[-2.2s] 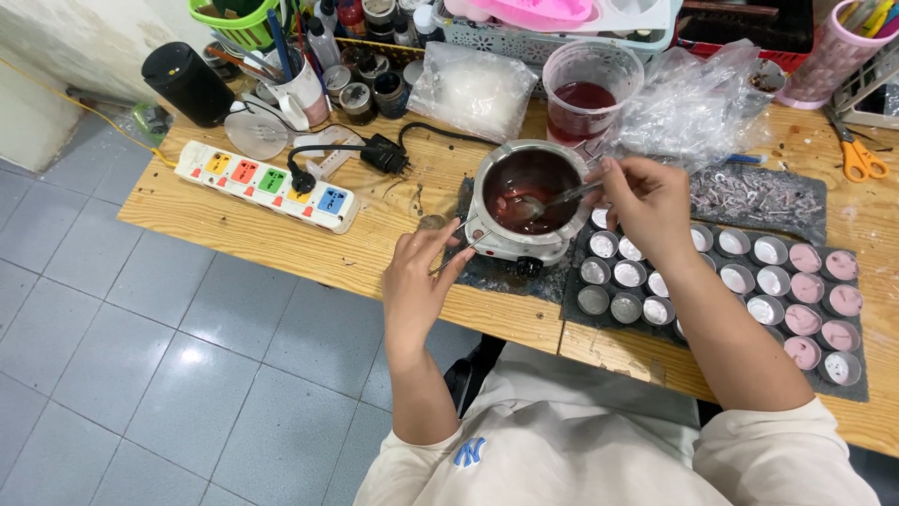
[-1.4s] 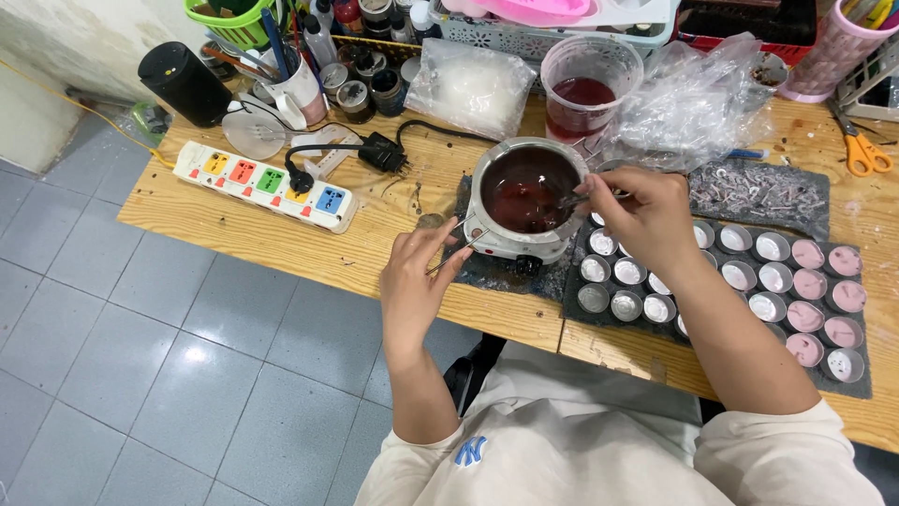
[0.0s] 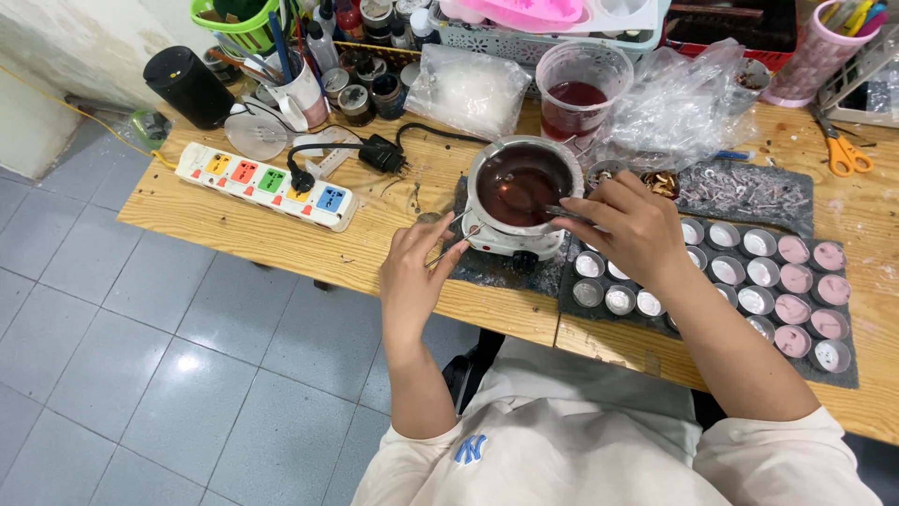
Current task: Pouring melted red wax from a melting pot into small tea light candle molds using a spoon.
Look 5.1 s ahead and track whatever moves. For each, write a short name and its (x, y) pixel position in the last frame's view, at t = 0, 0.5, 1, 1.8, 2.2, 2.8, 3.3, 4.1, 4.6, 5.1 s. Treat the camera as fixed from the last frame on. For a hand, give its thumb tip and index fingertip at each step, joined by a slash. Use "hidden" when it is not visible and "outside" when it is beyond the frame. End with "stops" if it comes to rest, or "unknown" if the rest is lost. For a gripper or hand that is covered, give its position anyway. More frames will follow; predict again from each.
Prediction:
metal tweezers: hidden (711, 285) (642, 238) (534, 166) (555, 152) (799, 150) (818, 180) outside outside (636, 158)
tea light cup with pink wax: (794, 249) (794, 249) (794, 249) (794, 249) (794, 249) (794, 249) (794, 249) (794, 249) (807, 223) (553, 171)
left hand: (466, 246)/(454, 216) (467, 246)/(454, 216) (468, 246)/(455, 215) (471, 246)/(456, 214) (472, 247)/(458, 216) (466, 244)/(453, 212) (470, 243)/(455, 212) (475, 250)/(460, 223) (474, 253)/(456, 229) (424, 233)/(426, 225)
right hand: (560, 222)/(569, 201) (717, 243)/(735, 238) (713, 261)/(727, 256) (548, 168)/(550, 158) (580, 152)/(582, 145) (836, 172)/(832, 165) (829, 191)/(833, 191) (891, 244)/outside outside (625, 150)/(642, 137)

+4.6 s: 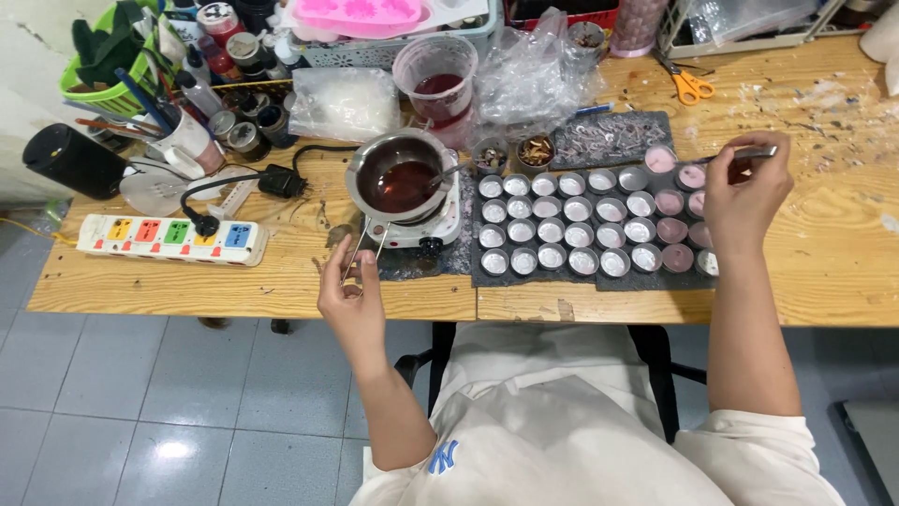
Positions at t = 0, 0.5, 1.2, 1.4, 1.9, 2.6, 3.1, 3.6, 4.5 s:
metal spoon: (444, 174) (444, 174) (444, 174) (444, 174) (444, 174) (418, 156) (428, 168) (414, 168) (414, 173)
metal tweezers: (730, 156) (473, 134) (498, 184) (560, 197) hidden hidden hidden hidden hidden
tea light cup with pink wax: (660, 160) (426, 165) (432, 191) (432, 191) (432, 191) (432, 191) (409, 199) (408, 200) (412, 207)
left hand: (371, 255)/(350, 237) (330, 249)/(332, 242) (313, 249)/(333, 241) (314, 248)/(332, 240) (310, 242)/(333, 240) (330, 244)/(343, 237) (332, 247)/(343, 238) (331, 246)/(343, 237) (324, 248)/(340, 238)
right hand: (726, 152)/(740, 148) (469, 131)/(476, 117) (508, 196)/(514, 183) (568, 212)/(578, 204) (509, 241)/(509, 192) (436, 143)/(432, 141) (445, 158)/(439, 156) (446, 174)/(427, 166) (438, 176)/(427, 171)

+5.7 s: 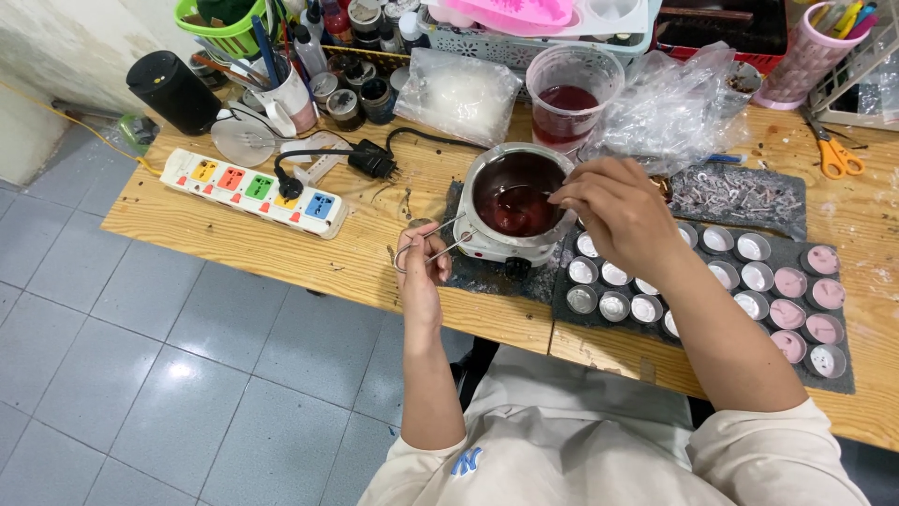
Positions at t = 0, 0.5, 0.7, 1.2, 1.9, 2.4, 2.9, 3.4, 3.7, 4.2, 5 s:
metal spoon: (541, 195) (545, 181) (547, 175) (546, 186) (558, 191) (545, 182) (545, 178) (562, 194) (573, 159) (560, 181) (551, 182)
tea light cup with pink wax: (511, 218) (523, 204) (506, 210) (510, 217) (504, 216) (512, 204) (516, 201) (511, 201) (516, 206) (516, 206) (505, 215)
right hand: (565, 203)/(558, 198) (569, 200)/(564, 193) (572, 197)/(567, 187) (569, 210)/(563, 204) (598, 163)/(587, 171) (571, 189)/(565, 186) (573, 194)/(564, 188) (607, 154)/(589, 168) (621, 150)/(610, 154) (591, 171)/(584, 176) (598, 162)/(588, 167)

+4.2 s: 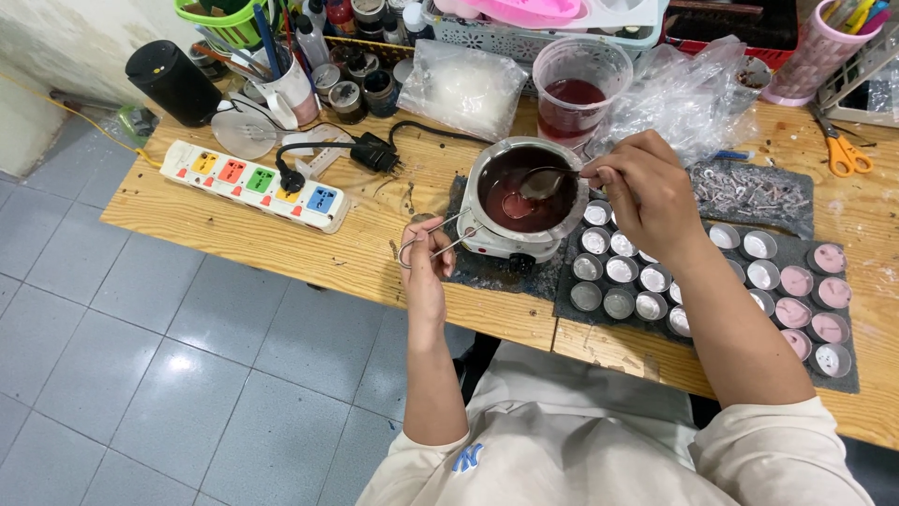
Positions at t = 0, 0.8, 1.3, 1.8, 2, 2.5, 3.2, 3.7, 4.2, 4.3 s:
metal spoon: (565, 176) (556, 177) (556, 181) (546, 181) (550, 180) (549, 183) (567, 202) (562, 207) (574, 218) (574, 218)
right hand: (598, 166)/(590, 171) (605, 157)/(594, 162) (614, 145)/(595, 156) (577, 197)/(568, 190) (591, 175)/(581, 178) (578, 189)/(572, 187) (588, 176)/(587, 179) (598, 172)/(587, 178) (672, 255)/(687, 241) (677, 272)/(691, 256)

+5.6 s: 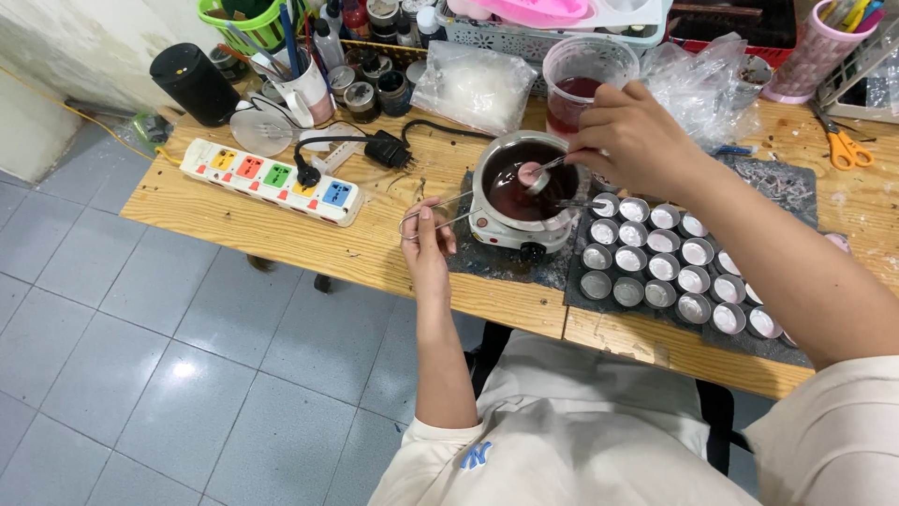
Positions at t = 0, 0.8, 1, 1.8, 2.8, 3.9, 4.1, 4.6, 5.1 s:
metal spoon: (579, 204) (579, 204) (579, 204) (579, 204) (579, 204) (579, 204) (579, 204) (585, 193) (563, 194)
metal tweezers: (558, 162) (550, 151) (543, 153) (612, 180) (687, 170) (773, 260) (746, 266) (734, 261) (734, 261)
tea light cup with pink wax: (532, 176) (534, 176) (527, 176) (571, 182) (634, 172) (787, 236) (813, 247) stops
left hand: (425, 209)/(439, 201) (433, 209)/(441, 201) (432, 210)/(440, 202) (432, 209)/(440, 201) (437, 208)/(433, 199) (470, 225)/(452, 198) (468, 229)/(454, 201) (473, 231)/(457, 203) (465, 224)/(456, 195)
right hand: (572, 167)/(577, 154) (559, 164)/(567, 140) (554, 159)/(565, 147) (629, 196)/(635, 185) (703, 189)/(714, 179) (761, 258)/(772, 244) (742, 274)/(751, 262) (590, 204)/(590, 185) (587, 201)/(584, 195)

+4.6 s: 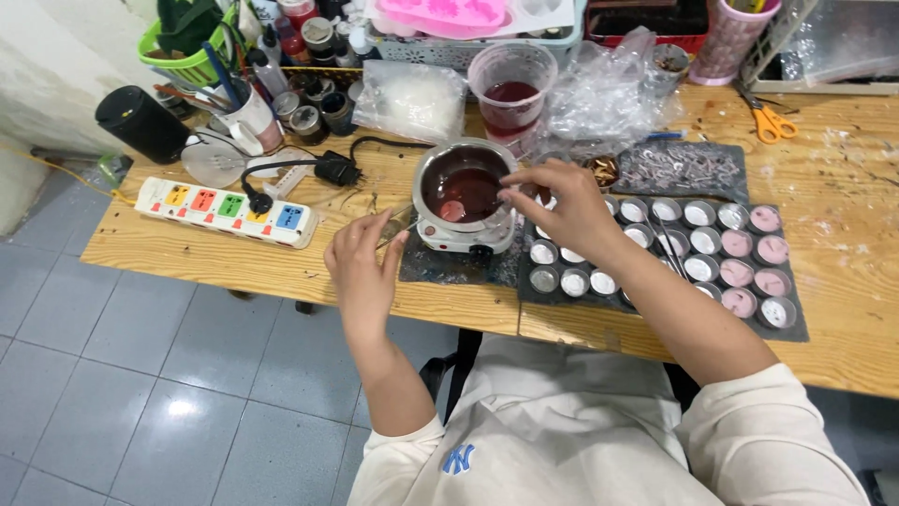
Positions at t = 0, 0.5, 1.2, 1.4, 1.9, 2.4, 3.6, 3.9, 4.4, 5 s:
metal spoon: (508, 190) (483, 194) (499, 186) (497, 176) (496, 167) (492, 181) (486, 166) (489, 175) (472, 180) (481, 163)
right hand: (506, 199)/(505, 182) (496, 197)/(492, 192) (527, 148)/(515, 159) (521, 156)/(511, 159) (509, 173)/(503, 168) (501, 183)/(497, 177) (496, 162)/(496, 162) (497, 183)/(496, 180) (476, 190)/(476, 178) (493, 150)/(497, 150)

